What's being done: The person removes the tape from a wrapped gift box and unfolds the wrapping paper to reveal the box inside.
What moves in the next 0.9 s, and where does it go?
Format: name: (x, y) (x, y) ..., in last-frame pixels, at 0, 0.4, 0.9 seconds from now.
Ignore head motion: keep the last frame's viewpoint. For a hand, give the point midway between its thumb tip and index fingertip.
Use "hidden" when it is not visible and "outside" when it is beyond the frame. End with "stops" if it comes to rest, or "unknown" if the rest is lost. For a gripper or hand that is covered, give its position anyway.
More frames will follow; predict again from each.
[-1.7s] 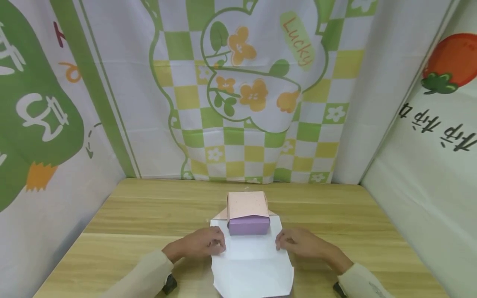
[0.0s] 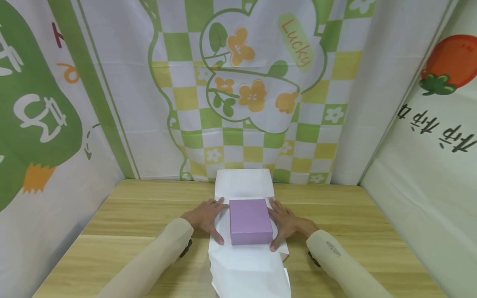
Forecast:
pink and white wrapping paper: (249, 252) (248, 255) (251, 261)

